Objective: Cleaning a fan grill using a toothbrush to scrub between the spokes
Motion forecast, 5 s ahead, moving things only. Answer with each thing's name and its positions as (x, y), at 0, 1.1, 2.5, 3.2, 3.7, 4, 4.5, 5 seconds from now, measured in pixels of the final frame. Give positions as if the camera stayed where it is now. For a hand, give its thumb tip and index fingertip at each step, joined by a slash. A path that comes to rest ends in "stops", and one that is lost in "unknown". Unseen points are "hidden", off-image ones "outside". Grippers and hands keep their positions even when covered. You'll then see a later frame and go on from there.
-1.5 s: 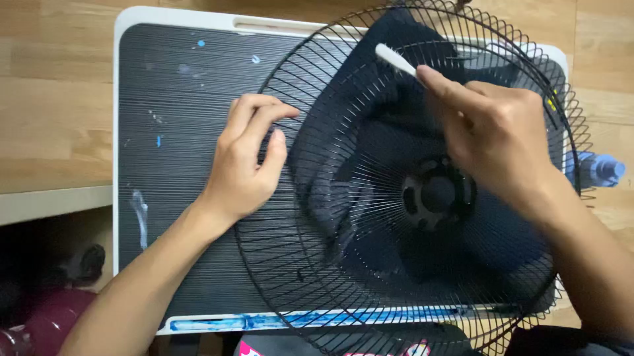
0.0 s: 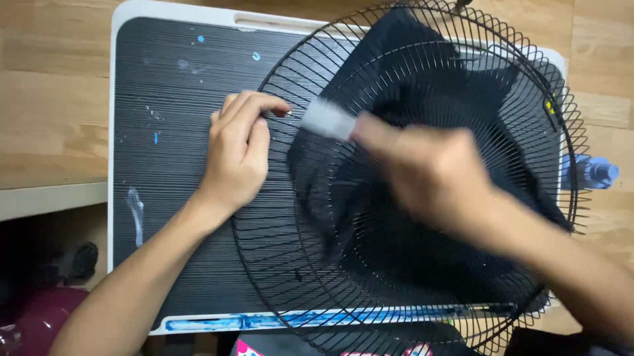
white toothbrush: (355, 131) (307, 187) (369, 125) (365, 165) (397, 119) (403, 114) (395, 128) (382, 170)
left hand: (261, 120)/(287, 114) (249, 116)/(283, 114) (247, 118)/(280, 109) (246, 115)/(276, 110) (245, 115)/(275, 109) (255, 109)/(273, 111) stops
right hand: (393, 149)/(361, 123) (343, 204)/(310, 182) (400, 151)/(377, 125) (379, 174)/(370, 158) (414, 132)/(408, 136) (424, 129)/(412, 136) (417, 140)/(406, 142) (398, 186)/(389, 162)

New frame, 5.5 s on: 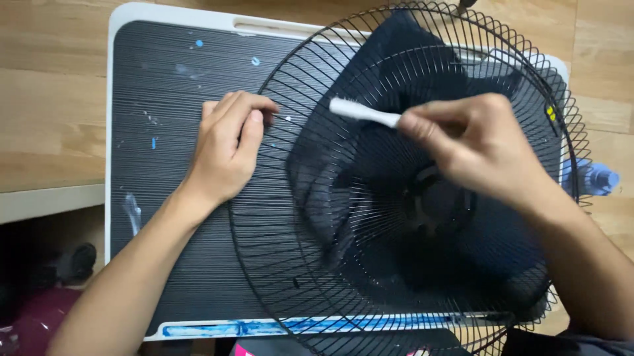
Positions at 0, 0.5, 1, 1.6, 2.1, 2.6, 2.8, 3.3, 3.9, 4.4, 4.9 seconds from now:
white toothbrush: (392, 120) (381, 158) (363, 177) (354, 173) (363, 143) (387, 100) (363, 117) (336, 161) (336, 159) (371, 121) (353, 137)
left hand: (258, 113)/(276, 113) (275, 125)/(280, 115) (275, 125)/(280, 114) (274, 123)/(279, 115) (272, 124)/(279, 115) (271, 122)/(279, 115) stops
right hand: (401, 126)/(397, 126) (391, 158)/(404, 183) (377, 185)/(366, 188) (369, 183)/(357, 176) (376, 153)/(366, 161) (396, 105)/(389, 109) (374, 119)/(402, 152) (345, 168)/(379, 190) (349, 169)/(376, 186) (389, 133)/(389, 132) (375, 142)/(378, 150)

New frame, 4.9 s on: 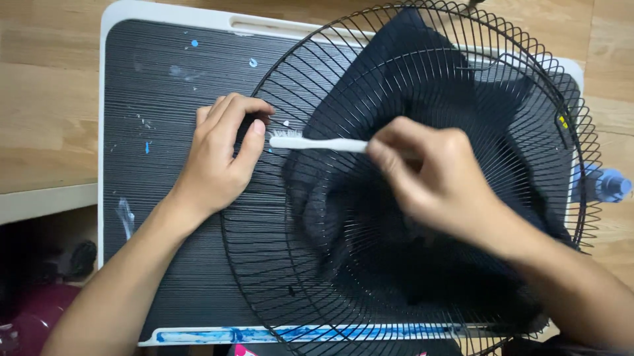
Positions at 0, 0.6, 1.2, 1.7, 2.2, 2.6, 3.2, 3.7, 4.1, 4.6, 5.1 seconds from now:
white toothbrush: (349, 145) (337, 172) (350, 163) (361, 131) (358, 131) (349, 148) (318, 171) (320, 166) (344, 123) (299, 189) (301, 203)
right hand: (372, 151)/(374, 159) (362, 177)/(366, 195) (367, 177)/(376, 200) (379, 144)/(369, 163) (378, 140)/(364, 119) (374, 172)/(355, 170) (353, 218)/(329, 194) (357, 214)/(331, 194) (346, 185)/(346, 172) (332, 242)/(322, 224) (320, 264)/(315, 253)

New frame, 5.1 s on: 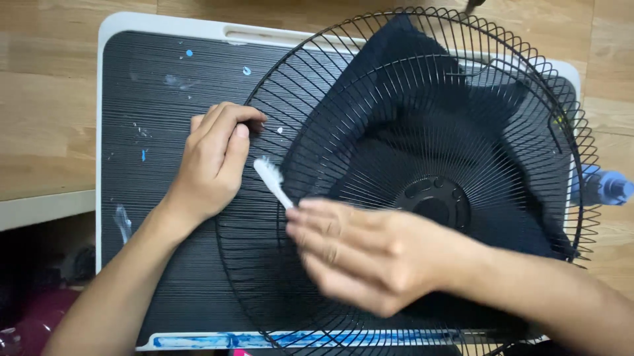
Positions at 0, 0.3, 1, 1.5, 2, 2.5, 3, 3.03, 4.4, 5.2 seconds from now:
white toothbrush: (291, 208) (291, 190) (310, 158) (314, 132) (289, 192) (281, 213) (330, 151) (314, 187) (374, 123) (349, 158)
right hand: (309, 269)/(305, 257) (317, 255)/(311, 236) (326, 231)/(319, 209) (329, 190)/(323, 174) (319, 258)/(304, 234) (312, 276)/(292, 253) (346, 226)/(335, 203) (341, 243)/(330, 220) (369, 180)/(370, 171) (344, 224)/(341, 203)

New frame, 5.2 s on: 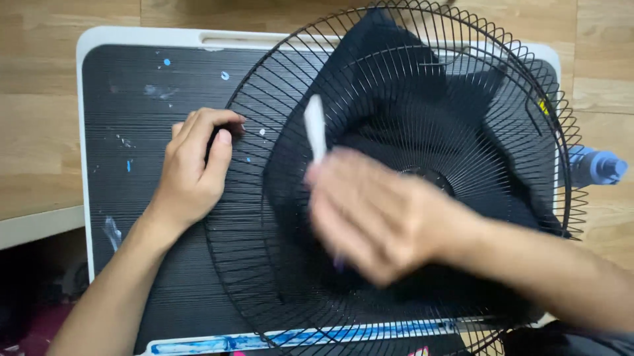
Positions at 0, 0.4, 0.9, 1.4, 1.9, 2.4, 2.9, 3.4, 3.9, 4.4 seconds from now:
white toothbrush: (320, 156) (324, 137) (287, 207) (280, 190) (270, 181) (286, 244) (310, 163) (298, 265) (304, 162) (312, 191)
right hand: (318, 221)/(317, 201) (320, 191)/(323, 184) (316, 261)/(318, 257) (301, 264)/(302, 246) (302, 233)/(301, 219) (304, 320)/(295, 304) (312, 227)/(317, 208) (309, 326)/(296, 306) (317, 230)/(315, 206) (306, 265)/(307, 239)

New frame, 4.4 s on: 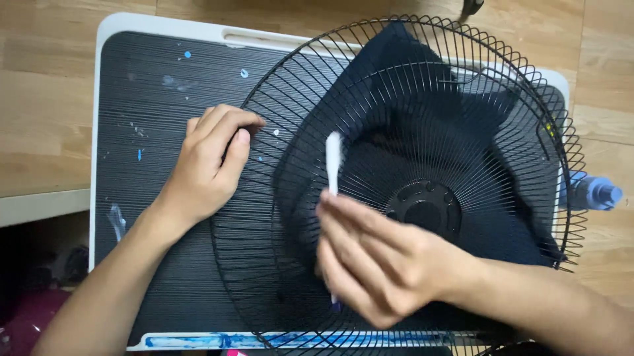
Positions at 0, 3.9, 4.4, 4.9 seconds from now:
white toothbrush: (334, 193) (521, 275) (523, 285) outside
right hand: (324, 266)/(325, 240) (521, 286)/(521, 278) (535, 295)/(527, 286) outside/(630, 182)

